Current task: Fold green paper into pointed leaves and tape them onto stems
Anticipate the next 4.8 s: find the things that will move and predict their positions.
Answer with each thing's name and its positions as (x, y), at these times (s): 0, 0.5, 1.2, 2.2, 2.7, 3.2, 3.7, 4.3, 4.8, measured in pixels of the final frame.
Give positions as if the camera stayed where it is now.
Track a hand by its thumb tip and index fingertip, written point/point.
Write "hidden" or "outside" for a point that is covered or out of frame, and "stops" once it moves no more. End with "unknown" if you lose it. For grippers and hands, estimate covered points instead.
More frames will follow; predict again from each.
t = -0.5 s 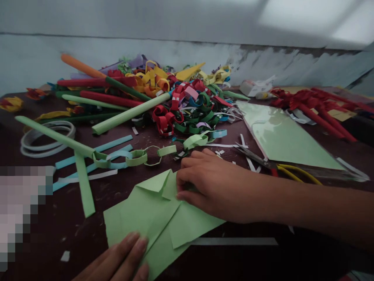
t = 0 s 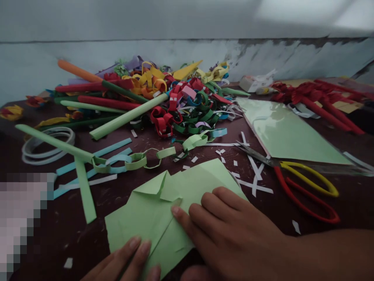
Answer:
folded light green paper leaf: (151, 219) (163, 217) (168, 217) (174, 221) (168, 235) (144, 269) (151, 252) (152, 245) (163, 248)
right hand: outside/(173, 208) (183, 263)/(174, 210) (185, 225)/(183, 204) (183, 207)/(188, 206) (196, 197)/(188, 199) unknown

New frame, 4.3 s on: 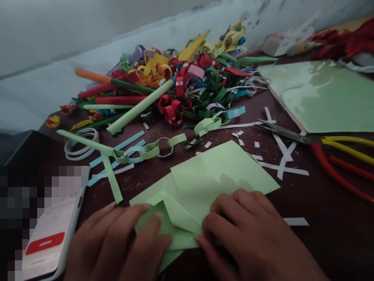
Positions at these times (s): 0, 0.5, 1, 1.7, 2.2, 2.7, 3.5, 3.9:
folded light green paper leaf: (169, 222) (179, 225) (182, 224) (175, 223) (162, 229) (161, 215) (153, 217) (155, 219)
left hand: (161, 236)/(156, 225) (160, 258)/(182, 223) (161, 263)/(188, 230) outside/(188, 233) outside/(146, 258) outside/(155, 233) (125, 252)/(146, 224) (136, 242)/(146, 203)
right hand: (201, 223)/(212, 237) (223, 250)/(204, 241) unknown

